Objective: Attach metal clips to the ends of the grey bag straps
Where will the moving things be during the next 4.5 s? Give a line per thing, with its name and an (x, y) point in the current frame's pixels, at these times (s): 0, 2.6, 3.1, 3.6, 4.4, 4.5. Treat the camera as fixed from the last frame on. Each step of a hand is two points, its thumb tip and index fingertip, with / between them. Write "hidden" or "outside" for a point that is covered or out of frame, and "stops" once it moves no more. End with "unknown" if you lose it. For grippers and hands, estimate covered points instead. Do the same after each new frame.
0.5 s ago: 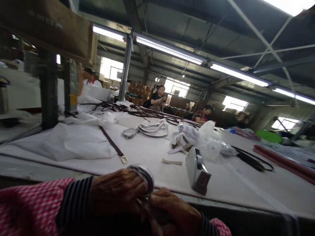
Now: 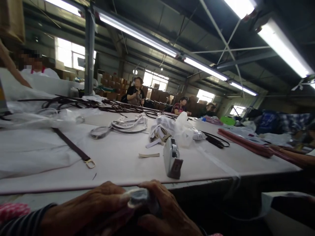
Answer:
coiled grey strap with metal clip: (138, 199) hidden hidden (119, 163) (124, 165) (123, 164)
right hand: (145, 211)/(143, 187) outside unknown

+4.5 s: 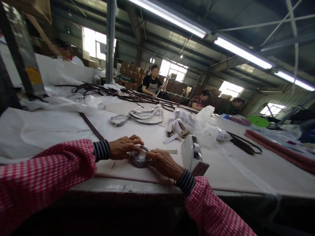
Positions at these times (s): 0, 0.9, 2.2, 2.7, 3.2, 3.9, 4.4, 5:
coiled grey strap with metal clip: (141, 157) (146, 154) (137, 135) (138, 135) (139, 138) (136, 140) (136, 141) (136, 144)
beige paper strip: (167, 151) (167, 151) (163, 144) (163, 144) (150, 144) (143, 142) (142, 145) (141, 147)
left hand: (129, 156)/(141, 157) (142, 160)/(145, 160) (142, 127)/(142, 134) (141, 127)/(145, 132) (143, 129)/(146, 134) (142, 128)/(144, 135) (143, 131)/(143, 136) (143, 133)/(144, 138)
right hand: (149, 164)/(147, 161) (152, 165)/(149, 156) (170, 150)/(169, 152) (169, 149)/(169, 152) (156, 147)/(155, 150) (146, 153)/(146, 153) (145, 156)/(146, 159) (144, 157)/(145, 162)

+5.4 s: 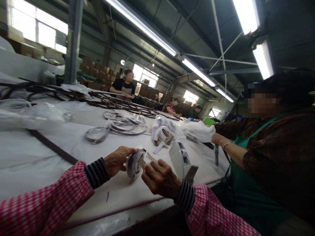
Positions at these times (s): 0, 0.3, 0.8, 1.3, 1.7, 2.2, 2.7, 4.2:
coiled grey strap with metal clip: (135, 164) (136, 162) (135, 162) (140, 169) stops
left hand: (143, 149)/(140, 155) (144, 150)/(140, 156) (143, 152)/(137, 158) (141, 174)/(140, 177) (140, 172)/(140, 174) (141, 172)/(139, 166) (140, 176)/(141, 173) (138, 178)/(136, 175)
right hand: (145, 173)/(147, 178) (144, 165)/(146, 170) (143, 164)/(141, 162) (142, 178)/(141, 179) (143, 173)/(142, 176) (142, 172)/(140, 171) (140, 172)/(140, 172) (145, 185)/(137, 174)

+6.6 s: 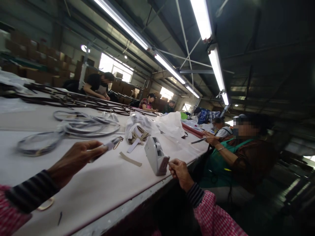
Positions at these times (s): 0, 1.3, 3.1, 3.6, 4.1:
coiled grey strap with metal clip: hidden (111, 159) (41, 142) stops
long grey strap in plastic sleeve: hidden hidden (94, 127) (90, 129) (100, 168)
right hand: (168, 165)/(172, 168) (119, 149)/(121, 159) (75, 161)/(71, 166) (96, 138)/(95, 138) (108, 175)/(111, 172)

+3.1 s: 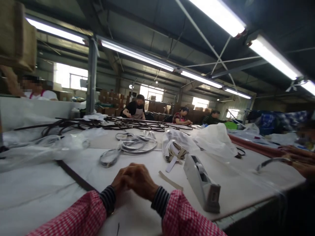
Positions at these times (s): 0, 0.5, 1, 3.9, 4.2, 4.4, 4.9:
long grey strap in plastic sleeve: (138, 146) (135, 147) (143, 185) (226, 221) outside outside outside
left hand: (138, 166)/(136, 178) (139, 174)/(138, 177) (138, 189)/(143, 185) (155, 161)/(159, 163) (180, 201)/(182, 209) (181, 211)/(181, 218) (179, 211)/(177, 215)
right hand: (126, 175)/(124, 179) (140, 154)/(139, 154) (150, 195)/(152, 191) unknown

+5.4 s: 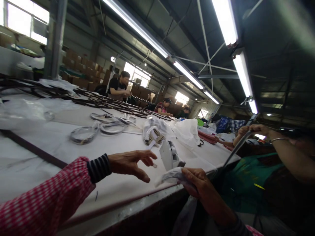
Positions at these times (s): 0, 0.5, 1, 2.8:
long grey strap in plastic sleeve: (177, 176) (167, 178) (169, 178) (173, 176)
left hand: (147, 181)/(155, 163) (160, 179)/(152, 185) (158, 181)/(151, 183) (169, 176)/(161, 191)
right hand: (181, 167)/(183, 183) (173, 173)/(181, 183) (172, 185)/(178, 186) (170, 170)/(169, 180)

